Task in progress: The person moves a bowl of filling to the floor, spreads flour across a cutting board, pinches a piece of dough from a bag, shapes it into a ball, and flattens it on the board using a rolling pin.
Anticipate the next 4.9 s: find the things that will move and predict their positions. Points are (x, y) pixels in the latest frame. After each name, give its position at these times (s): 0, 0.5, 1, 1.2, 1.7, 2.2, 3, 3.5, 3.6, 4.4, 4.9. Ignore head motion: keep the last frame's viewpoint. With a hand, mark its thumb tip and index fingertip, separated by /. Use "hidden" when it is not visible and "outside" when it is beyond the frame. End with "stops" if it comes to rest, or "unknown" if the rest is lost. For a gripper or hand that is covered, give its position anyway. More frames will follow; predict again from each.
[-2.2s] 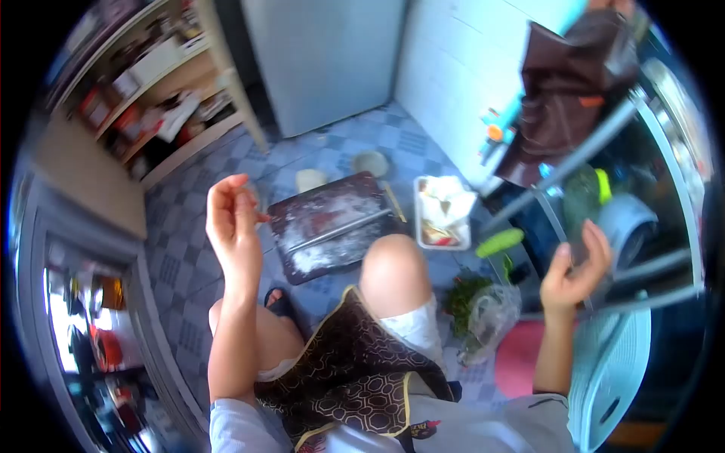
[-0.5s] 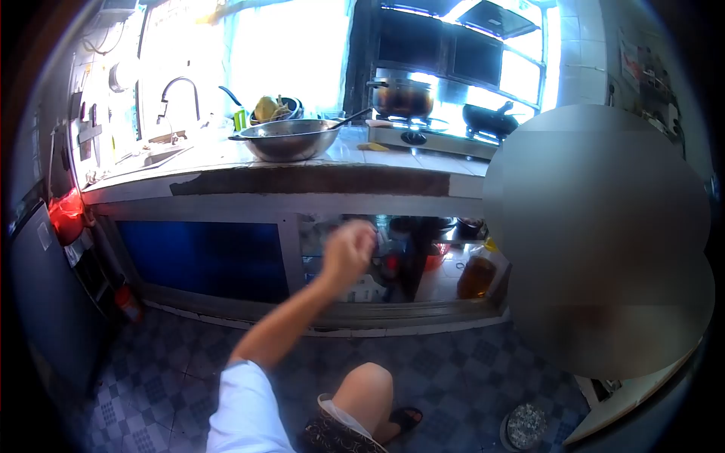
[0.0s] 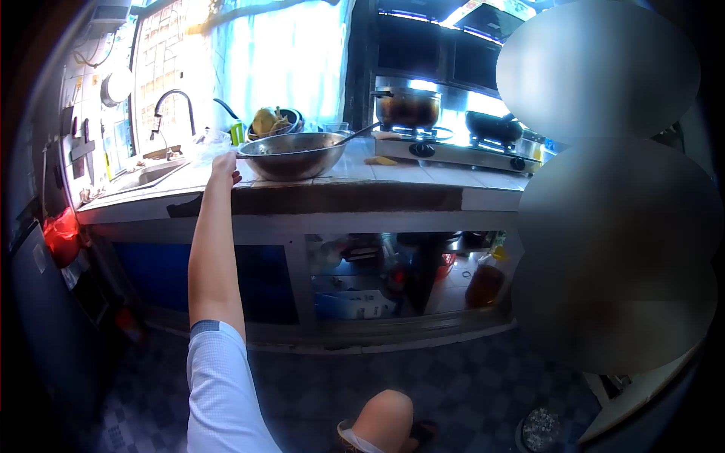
steel bowl of filling: (297, 157) (304, 158) (349, 170) (427, 221) (516, 360) (492, 411) (478, 432) stops

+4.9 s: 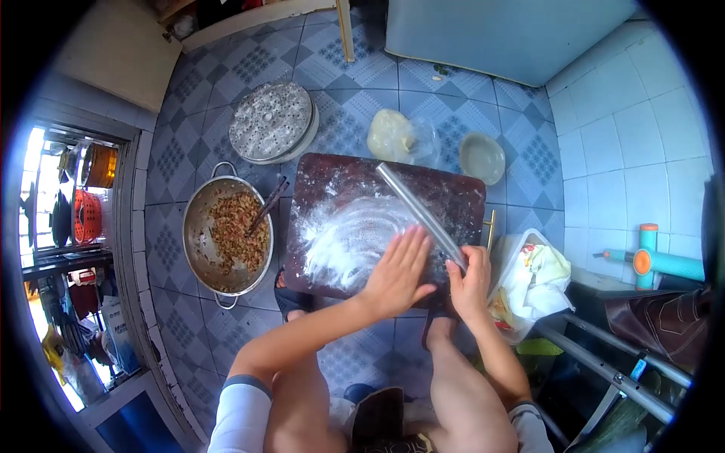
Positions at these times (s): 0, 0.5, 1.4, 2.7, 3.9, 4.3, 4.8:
metal rolling pin: (423, 216) (433, 207) (446, 197) (429, 200) (416, 205) stops
left hand: (430, 287)/(419, 238) (419, 232)/(399, 187) (430, 247)/(417, 196) (441, 296)/(451, 247) (359, 205)/(367, 181) (361, 196)/(367, 166) (366, 213)/(375, 190)
right hand: (447, 262)/(463, 249) (451, 257)/(465, 247) (457, 254)/(468, 247) (458, 242)/(470, 231) (422, 152)/(418, 152) (421, 134)/(422, 122) (400, 155)/(409, 135)

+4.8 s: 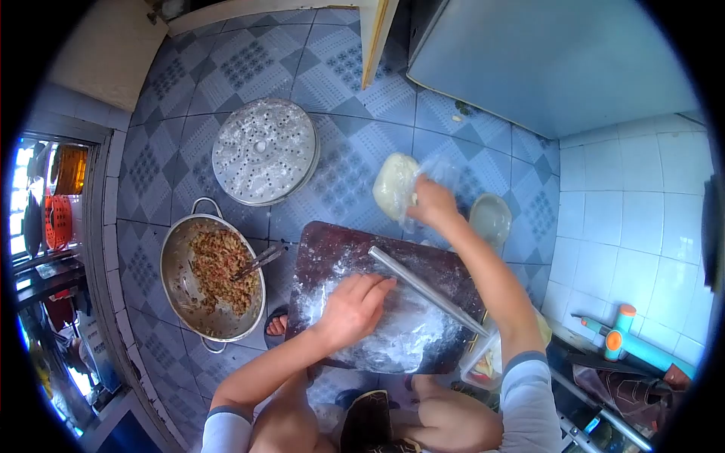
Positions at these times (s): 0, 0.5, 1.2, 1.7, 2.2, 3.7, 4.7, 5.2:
clear plastic bag of dough: (400, 187) (395, 187) (399, 187) (403, 186) (405, 187) (411, 188) (384, 188) (385, 229)
small piece of dough: hidden hidden hidden hidden hidden (419, 183) (465, 174) (456, 195)
left hand: (377, 300)/(391, 280) (375, 300)/(389, 281) (375, 302)/(388, 282) (375, 301)/(388, 283) (376, 299)/(389, 284) (416, 217)/(413, 170) (374, 194)/(379, 175) (406, 219)/(405, 193)
right hand: (409, 212)/(420, 188) (389, 195)/(410, 184) (409, 191)/(399, 190) (399, 205)/(412, 180) (396, 209)/(413, 192) (410, 189)/(409, 187) (478, 166)/(461, 175) (472, 206)/(445, 201)

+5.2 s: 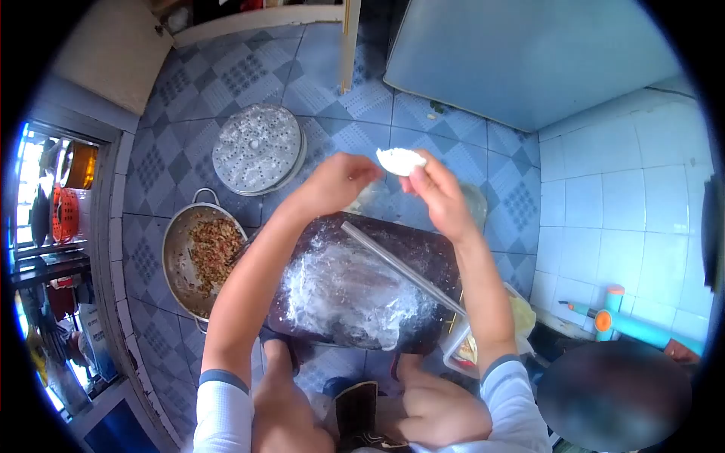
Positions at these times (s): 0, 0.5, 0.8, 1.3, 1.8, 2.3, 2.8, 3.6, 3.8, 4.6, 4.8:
clear plastic bag of dough: (365, 199) (365, 199) (365, 199) (365, 199) (365, 199) (365, 199) (365, 199) (365, 199) (365, 199) (349, 186) (347, 188)
small piece of dough: (400, 161) hidden hidden hidden outside outside outside hidden hidden (309, 306) (314, 309)

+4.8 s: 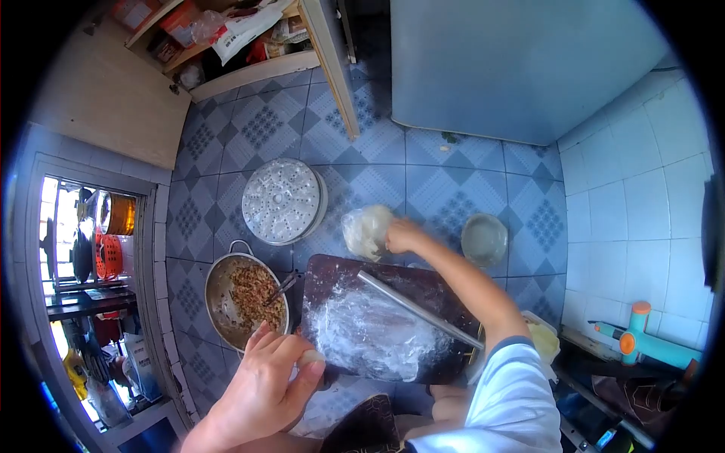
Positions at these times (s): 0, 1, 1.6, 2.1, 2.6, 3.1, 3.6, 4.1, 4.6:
clear plastic bag of dough: (368, 231) (378, 211) (375, 207) (383, 211) (433, 228) outside (498, 438) (512, 440) (511, 452)
small piece of dough: (310, 359) (320, 377) (316, 392) (311, 399) (327, 439) outside outside (279, 445) (258, 442)
left hand: (318, 363)/(309, 359) (329, 389)/(319, 379) (315, 395)/(319, 379) (317, 404)/(311, 389) (330, 446)/(323, 431) outside outside/(313, 446) outside/(277, 435) outside/(251, 430)
right hand: (387, 244)/(389, 243) (387, 220)/(390, 210) (390, 217)/(391, 202) (390, 214)/(391, 209) (433, 218)/(436, 207) (586, 447)/(593, 424) (504, 440)/(503, 434) (519, 445)/(520, 436) (526, 452)/(527, 442)

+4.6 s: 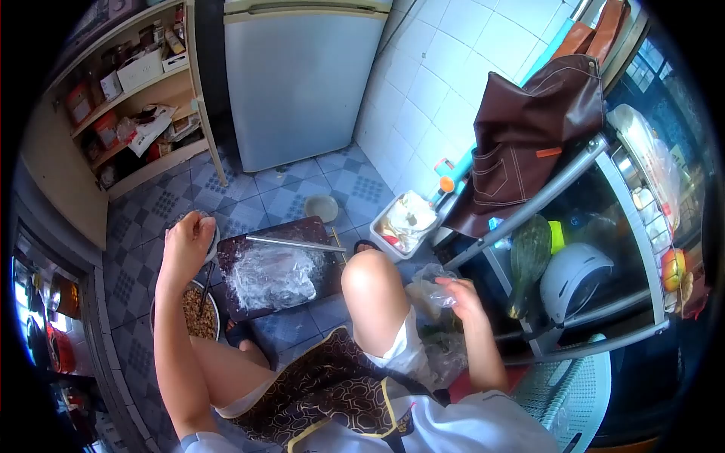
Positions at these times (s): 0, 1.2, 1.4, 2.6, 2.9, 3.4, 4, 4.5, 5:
clear plastic bag of dough: (431, 292) (374, 287) (374, 280) (373, 265) (353, 248) hidden hidden hidden hidden
small piece of dough: (203, 225) (211, 230) (212, 228) (246, 214) (251, 208) (240, 196) stops
white plastic waste bin: (404, 224) (401, 208) (394, 190) (367, 189) stops
left hand: (208, 220)/(199, 230) (215, 224)/(208, 235) (217, 222)/(209, 233) (250, 211)/(242, 218) (246, 198)/(257, 210) (227, 193)/(249, 188) (233, 183)/(252, 187) (232, 186)/(252, 195) (231, 186)/(248, 195)
right hand: (444, 285)/(436, 280) (388, 267)/(393, 254) (380, 253)/(382, 244) (372, 280)/(370, 268) (319, 202)/(313, 196) (242, 195)/(240, 184) (249, 186)/(250, 181) (245, 194)/(248, 185) (244, 198)/(246, 187)

